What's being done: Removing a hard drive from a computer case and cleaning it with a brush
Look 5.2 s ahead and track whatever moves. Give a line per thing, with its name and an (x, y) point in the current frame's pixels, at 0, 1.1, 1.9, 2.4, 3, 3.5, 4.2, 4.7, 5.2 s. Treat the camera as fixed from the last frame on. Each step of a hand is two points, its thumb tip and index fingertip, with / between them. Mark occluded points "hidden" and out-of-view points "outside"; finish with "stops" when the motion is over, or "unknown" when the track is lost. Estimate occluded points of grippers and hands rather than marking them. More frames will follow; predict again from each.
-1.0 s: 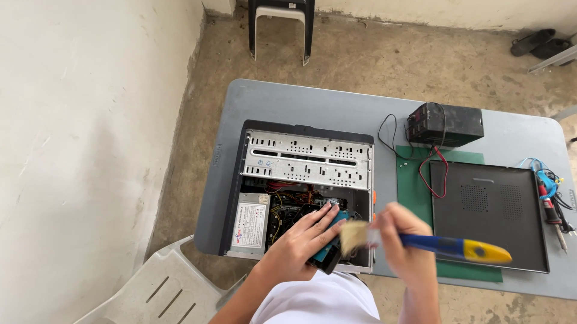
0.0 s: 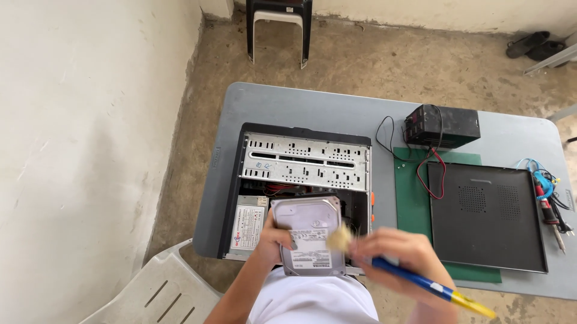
silver and black hard drive: (309, 236) (296, 191) (299, 193) (324, 210) (317, 200) (315, 204) (313, 208) (315, 214) (318, 217)
blue and yellow paintbrush: (408, 274) (414, 270) (388, 245) (385, 216) (357, 256) (379, 235) (395, 254) (416, 247) (397, 239)
left hand: (291, 244)/(295, 211) (275, 180)/(290, 177) (275, 187)/(291, 175) (294, 197)/(298, 195) (289, 200)/(296, 207) (290, 203)/(296, 208) (290, 204)/(297, 211) (303, 211)/(315, 216) (320, 232)/(341, 237)
right hand: (357, 261)/(357, 257) (364, 251)/(366, 245) (355, 234)/(344, 233) (366, 207)/(352, 204) (323, 235)/(323, 235) (338, 216)/(346, 218) (355, 222)/(364, 230) (375, 217)/(384, 221) (358, 206)/(368, 214)

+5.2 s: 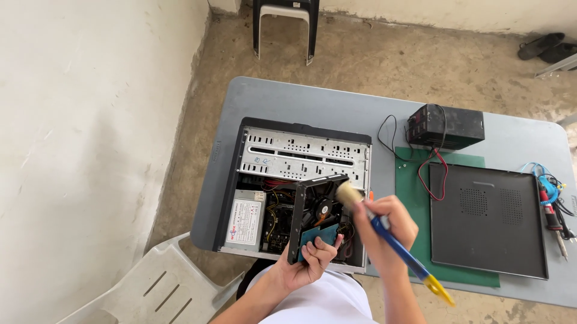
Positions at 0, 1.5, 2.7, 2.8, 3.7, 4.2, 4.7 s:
silver and black hard drive: (316, 216) (325, 223) (312, 224) (310, 220) (324, 207) (318, 201) (321, 243)
blue and yellow paintbrush: (393, 242) (395, 266) (390, 255) (390, 249) (383, 285) (366, 284) (382, 258)
left hand: (317, 231)/(338, 237) (321, 240)/(328, 244) (314, 234)/(333, 236) (311, 229)/(328, 235) (318, 213)/(337, 224) (313, 211)/(335, 216) (298, 220)/(291, 219)
right hand: (355, 208)/(364, 216) (339, 235)/(350, 246) (350, 215)/(360, 223) (341, 219)/(354, 235) (340, 251)/(347, 257) (317, 263)/(338, 273) (368, 247)/(349, 253)

